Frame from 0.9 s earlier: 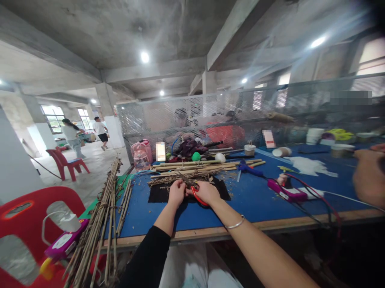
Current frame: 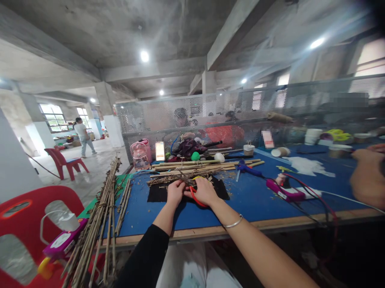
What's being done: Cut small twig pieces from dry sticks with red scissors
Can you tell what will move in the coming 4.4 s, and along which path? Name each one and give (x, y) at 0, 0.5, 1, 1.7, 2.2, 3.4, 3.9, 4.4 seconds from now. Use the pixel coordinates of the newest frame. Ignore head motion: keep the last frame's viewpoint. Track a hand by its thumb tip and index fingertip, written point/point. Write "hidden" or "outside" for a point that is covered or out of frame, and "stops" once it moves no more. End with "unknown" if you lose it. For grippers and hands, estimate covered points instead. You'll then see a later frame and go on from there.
scissors with red and yellow handles: (192, 187) (192, 188) (192, 187) (192, 186) (192, 186) (191, 187) (193, 186) (209, 172)
left hand: (187, 182)/(189, 181) (187, 182)/(188, 180) (187, 182)/(187, 180) (185, 181)/(186, 180) (186, 182)/(188, 182) (184, 181)/(187, 180) (182, 180)/(183, 181) (172, 177)/(171, 179)
right hand: (186, 191)/(195, 184) (186, 189)/(195, 187) (186, 189)/(195, 188) (187, 189)/(194, 186) (187, 191)/(194, 181) (186, 190)/(194, 188) (189, 188)/(196, 184) (202, 165)/(203, 172)

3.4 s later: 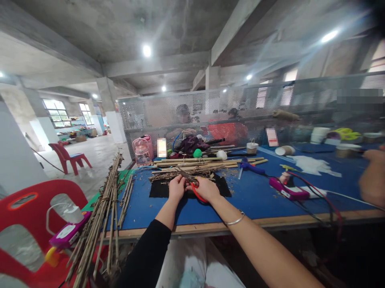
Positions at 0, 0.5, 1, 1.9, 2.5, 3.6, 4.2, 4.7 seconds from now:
scissors with red and yellow handles: (193, 184) (195, 183) (212, 169) (215, 172) (219, 163) (217, 178) (212, 184) (213, 186)
short thin dry twig: (185, 179) (184, 179) hidden hidden hidden (186, 171) (187, 180) (185, 180)
left hand: (186, 178)/(189, 177) (184, 177)/(185, 177) (174, 174)/(173, 175) (189, 174)/(192, 176) (191, 168)/(189, 172) (186, 170)/(186, 177) (187, 181)/(187, 187) (185, 180)/(185, 185)
right hand: (188, 186)/(196, 184) (190, 184)/(198, 180) (204, 162)/(205, 169) (216, 174)/(213, 173) (212, 167)/(215, 165) (210, 169)/(214, 185) (202, 177)/(211, 191) (203, 176)/(210, 195)

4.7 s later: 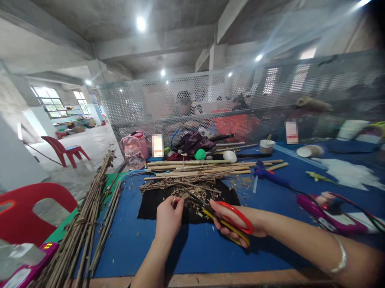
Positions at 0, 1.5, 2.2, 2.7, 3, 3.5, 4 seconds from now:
scissors with red and yellow handles: (222, 216) (221, 222) (218, 223) (223, 211) (224, 218) (214, 215) (219, 215)
short thin dry twig: (183, 198) (179, 200) (180, 202) (180, 194) (180, 193) (179, 191) (178, 186)
left hand: (182, 199)/(183, 204) (178, 201)/(179, 205) (180, 203)/(183, 202) (178, 197)/(181, 193) (174, 197)/(170, 195) (179, 194)/(179, 194) (176, 187)/(177, 193)
right hand: (208, 199)/(218, 228) (209, 207)/(217, 233) (205, 210)/(218, 234) (211, 197)/(219, 222) (211, 204)/(220, 231) (202, 198)/(211, 227) (209, 199)/(215, 228)

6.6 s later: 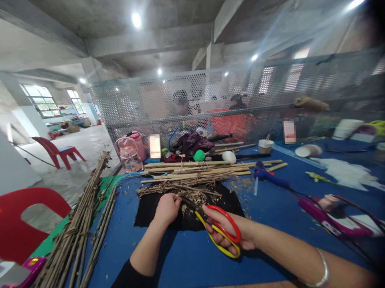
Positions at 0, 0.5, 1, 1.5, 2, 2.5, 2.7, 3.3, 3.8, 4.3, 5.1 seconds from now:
scissors with red and yellow handles: (212, 222) (213, 221) (214, 206) (224, 179) (217, 188) (212, 197) (207, 194) (205, 193) (202, 194) (201, 195) (204, 201)
short thin dry twig: (180, 198) (182, 199) hidden hidden hidden hidden hidden (185, 184) (189, 188) (190, 190) (189, 194)
left hand: (179, 198)/(179, 205) (183, 198)/(184, 208) (174, 193)/(169, 198) (200, 202)/(196, 199) (194, 196)/(192, 188) (184, 184)/(187, 180) (179, 182)/(181, 183) (186, 183)/(185, 183) (191, 185)/(191, 184) (192, 188)/(193, 186) (191, 195)/(193, 199)
right hand: (202, 206)/(210, 231) (202, 206)/(210, 230) (204, 188)/(212, 213) (223, 166)/(219, 184) (215, 175)/(212, 192) (205, 200)/(207, 200) (206, 196)/(208, 196) (199, 195)/(205, 195) (198, 206)/(199, 187) (196, 206)/(201, 192) (201, 203)/(208, 202)

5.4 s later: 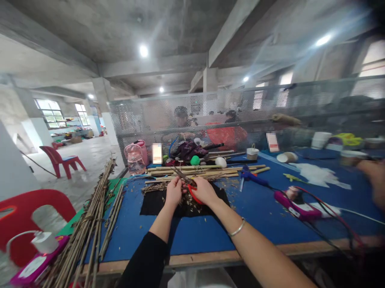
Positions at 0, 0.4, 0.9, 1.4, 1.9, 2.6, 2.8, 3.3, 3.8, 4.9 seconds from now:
scissors with red and yellow handles: (190, 186) (192, 193) (192, 193) (194, 193) (195, 195) stops
short thin dry twig: (182, 182) (182, 189) (184, 191) (185, 189) (185, 191) stops
left hand: (184, 180)/(185, 180) (184, 185)/(184, 185) (187, 188)/(188, 190) (189, 188)/(188, 190) (186, 189)/(187, 188) (185, 190)/(188, 190) (185, 190)/(188, 191) (185, 189)/(187, 192) (187, 189)/(186, 190) (188, 189)/(187, 190)
right hand: (191, 187)/(193, 186) (186, 200)/(194, 190) (186, 201)/(194, 187) (188, 201)/(197, 193) (189, 200)/(197, 192) (189, 201)/(198, 193) stops

